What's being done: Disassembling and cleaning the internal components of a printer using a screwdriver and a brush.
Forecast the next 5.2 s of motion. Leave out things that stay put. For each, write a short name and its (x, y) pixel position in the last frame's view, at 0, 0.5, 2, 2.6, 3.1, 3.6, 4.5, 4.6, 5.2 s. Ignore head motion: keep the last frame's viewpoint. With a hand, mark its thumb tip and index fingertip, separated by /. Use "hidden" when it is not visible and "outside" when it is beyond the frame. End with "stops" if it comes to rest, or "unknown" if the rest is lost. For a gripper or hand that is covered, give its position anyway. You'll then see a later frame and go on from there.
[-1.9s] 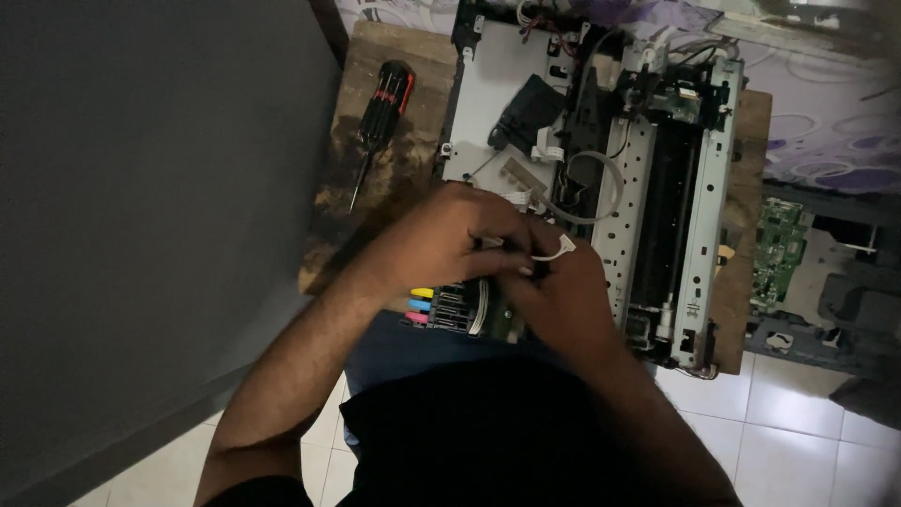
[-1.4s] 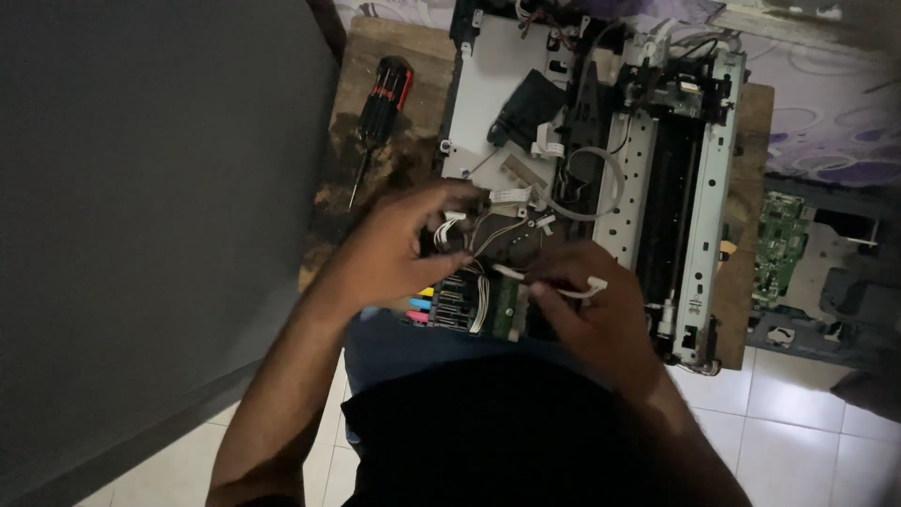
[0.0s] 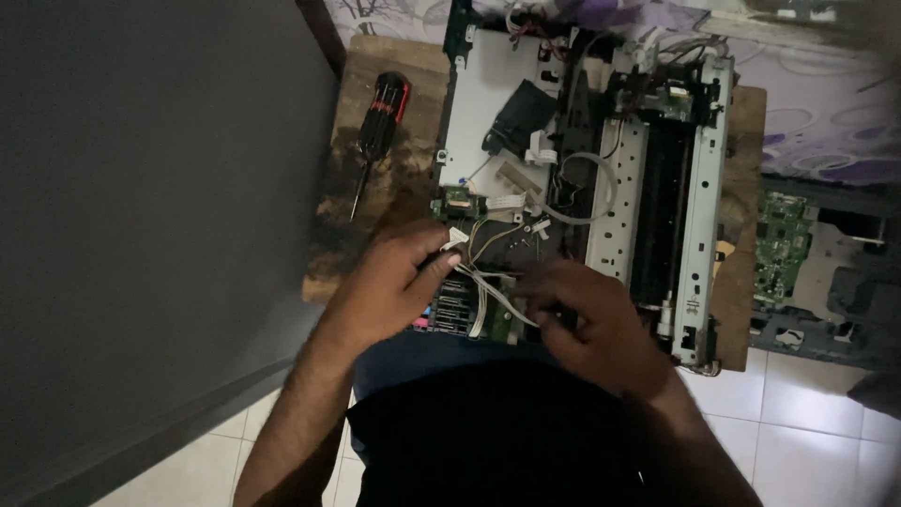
white wire bundle with connector: (508, 304) (492, 313) (458, 313) (446, 285) (438, 262) (440, 263) (436, 263) (438, 261) (467, 236)
white wire bundle with connector: (456, 242) (469, 252) hidden (438, 272) (434, 246) (438, 247) (435, 246) (439, 245) (460, 237)
left hand: (449, 254)/(459, 248) (463, 273)/(467, 255) (455, 291)/(459, 295) (453, 279)/(439, 295) (456, 261)/(451, 272) (456, 262)/(451, 275) (456, 266)/(461, 261) (457, 267)/(459, 260) (462, 253)/(459, 248)
right hand: (534, 306)/(518, 293) (525, 331)/(505, 320) (480, 251)/(462, 248) (485, 252)/(475, 253) (478, 248)/(470, 246) (486, 248)/(466, 254) (470, 242)/(477, 239) (468, 239)/(472, 237) (521, 207)/(510, 188)

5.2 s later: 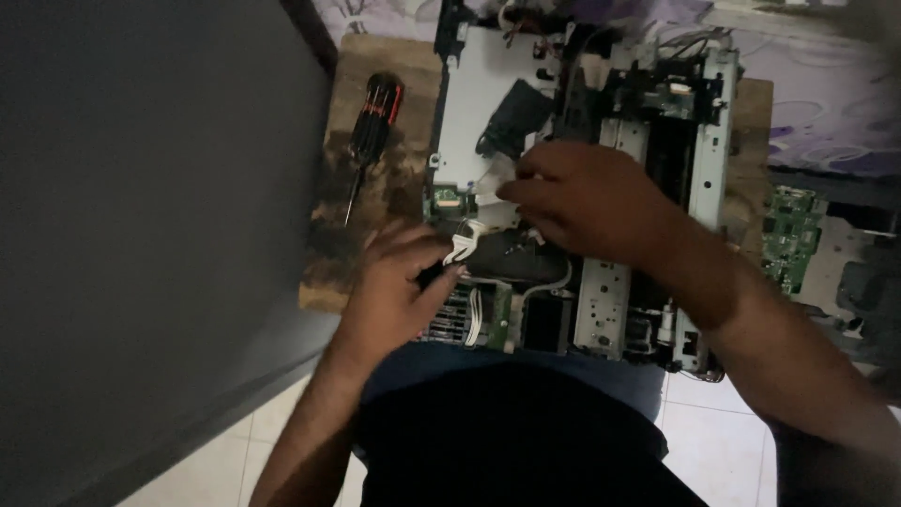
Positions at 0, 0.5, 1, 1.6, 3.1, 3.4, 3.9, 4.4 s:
small green circuit board with ribbon cable: (448, 201) (448, 201) (478, 131) (557, 112) (556, 129) stops
white wire bundle with connector: (466, 244) (468, 248) (466, 250) (468, 250) (491, 249) (492, 243) (487, 257) (487, 257)
white wire bundle with connector: (458, 248) (455, 251) (454, 251) (454, 251) hidden (437, 254) (446, 249) (446, 249)
left hand: (460, 264)/(457, 259) (464, 265)/(459, 254) (464, 266)/(464, 253) (461, 269)/(458, 260) (489, 258)/(494, 248) (423, 268)/(407, 221) (430, 308)/(408, 247) (424, 319)/(416, 253)
right hand: (520, 214)/(508, 195) (458, 219)/(455, 179) (493, 172)/(470, 120) (547, 126)/(548, 86) (496, 251)/(481, 235) (513, 242)/(507, 222) (517, 383)/(509, 276) (498, 370)/(505, 268)

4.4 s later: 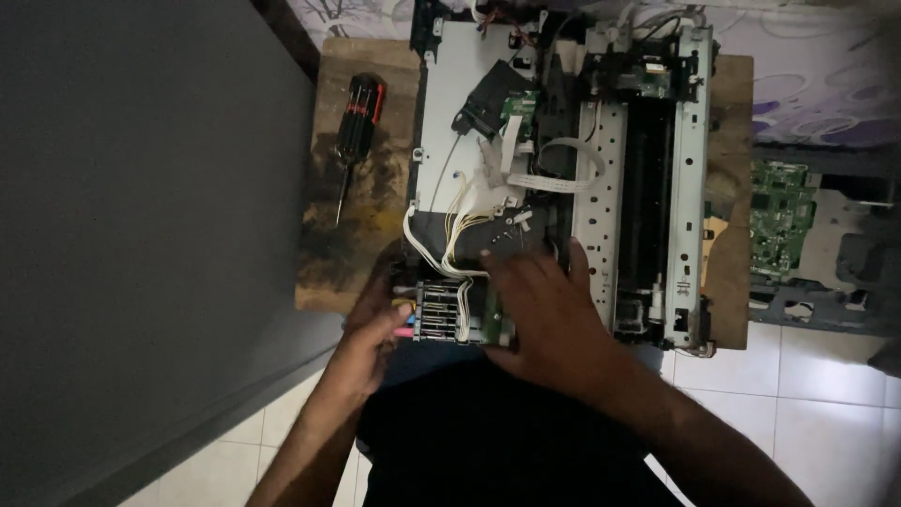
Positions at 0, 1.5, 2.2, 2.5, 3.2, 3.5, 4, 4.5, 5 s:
black ink cartridge holder with coloured tabs: (450, 311) (470, 329) (478, 313) (485, 313) (486, 278) (498, 279) (537, 275) stops
left hand: (409, 309)/(400, 247) (476, 372)/(442, 279) (481, 352)/(447, 272) (479, 352)/(448, 264) (462, 297)/(448, 252) (471, 258)/(449, 227) (511, 235)/(457, 209) (521, 232)/(452, 222) (527, 233)/(450, 224)
right hand: (487, 356)/(487, 256) (487, 188)/(502, 167) (535, 172)/(539, 167) (575, 152)/(583, 162) (631, 307)/(654, 282) (597, 315)/(584, 307) (558, 316)/(563, 303) (529, 332)/(542, 315) (525, 335)/(535, 320)

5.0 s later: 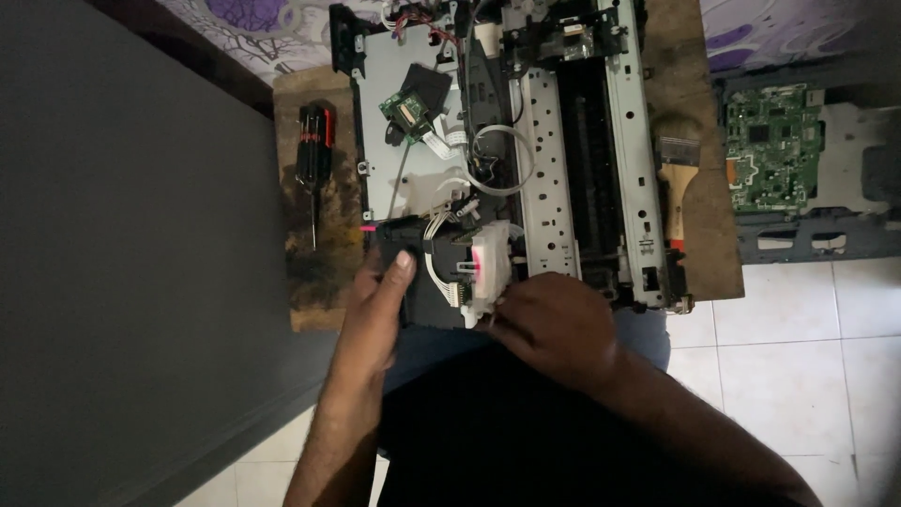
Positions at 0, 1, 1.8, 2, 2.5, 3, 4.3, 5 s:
black ink cartridge holder with coloured tabs: (442, 270) (439, 269) (428, 267) (432, 270) (435, 267) (433, 266) (431, 303) (418, 316)
left hand: (428, 229)/(392, 231) (418, 242)/(393, 238) (406, 239)/(387, 262) (412, 233)/(393, 250) (406, 234)/(384, 250) (410, 224)/(386, 244) (418, 339)/(398, 253) (400, 350)/(385, 277)
right hand: (487, 323)/(497, 306) (476, 326)/(476, 303) (494, 342)/(489, 307) (499, 317)/(492, 304) (504, 308)/(493, 299) (501, 302)/(500, 290) (459, 372)/(464, 241) (456, 353)/(431, 254)

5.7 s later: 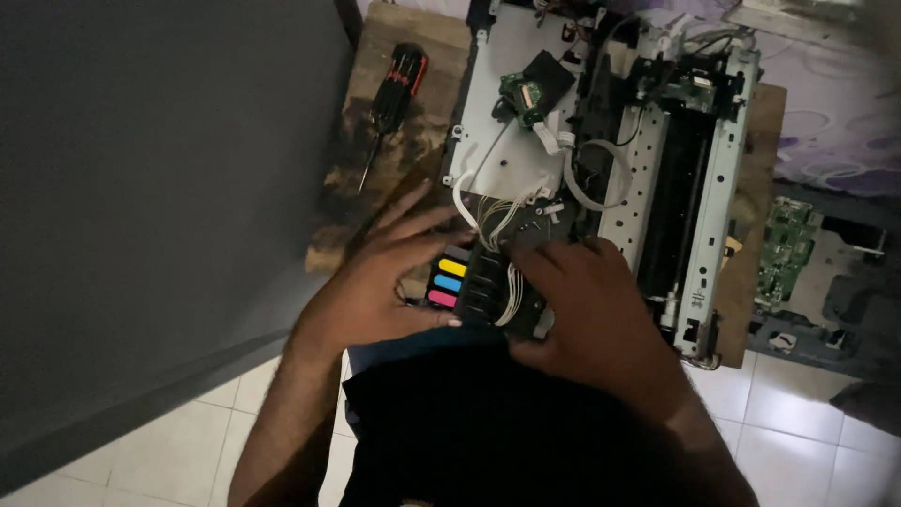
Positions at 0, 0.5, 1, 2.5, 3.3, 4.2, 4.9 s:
black ink cartridge holder with coloured tabs: (483, 289) (469, 295) (463, 293) (471, 287) (465, 286) (473, 282) (505, 290)
left hand: (456, 324)/(471, 235) (440, 328)/(459, 251) (435, 328)/(453, 245) (441, 276)/(428, 264) (411, 247)/(411, 229) (445, 280)/(438, 238) (445, 254)/(431, 216)
right hand: (514, 346)/(506, 247) (500, 345)/(493, 259) (500, 339)/(486, 254) (505, 341)/(524, 262) (514, 332)/(528, 277) (514, 332)/(535, 270) (514, 332)/(535, 274)

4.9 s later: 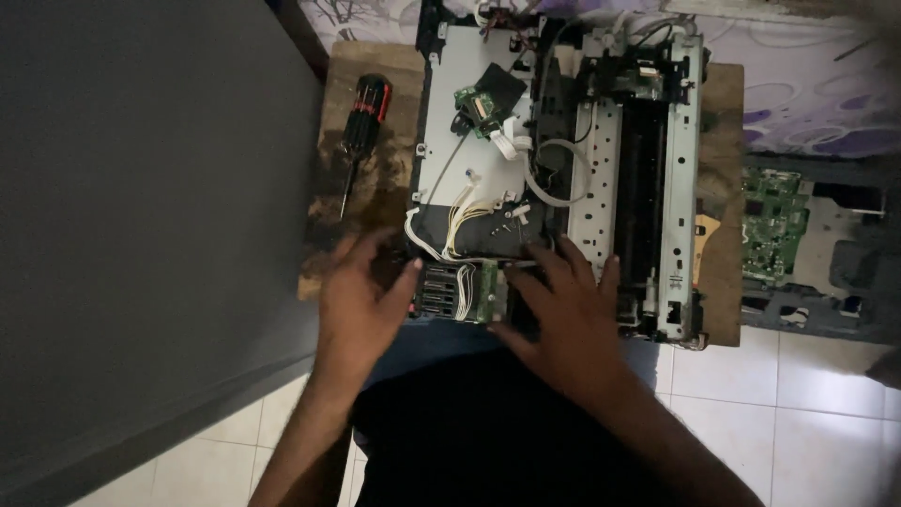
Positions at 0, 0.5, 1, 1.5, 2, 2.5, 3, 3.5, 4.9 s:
white wire bundle with connector: (417, 237) (442, 229) (447, 224) (454, 227) (462, 247) (457, 251) (454, 261) (451, 257) hidden
left hand: (414, 263)/(399, 229) (451, 250)/(437, 222) (451, 243)/(447, 224) (454, 251)/(450, 237) (465, 254)/(467, 238) (452, 232)/(434, 211) (460, 245)/(457, 225) (442, 241)/(433, 214) (468, 224)/(474, 207)
right hand: (495, 331)/(507, 272) (494, 332)/(507, 270) (495, 329)/(509, 269) (495, 333)/(509, 272) (480, 269)/(465, 223) (484, 251)/(483, 248) (482, 266)/(474, 260) (487, 267)/(474, 255) (482, 286)/(472, 287)

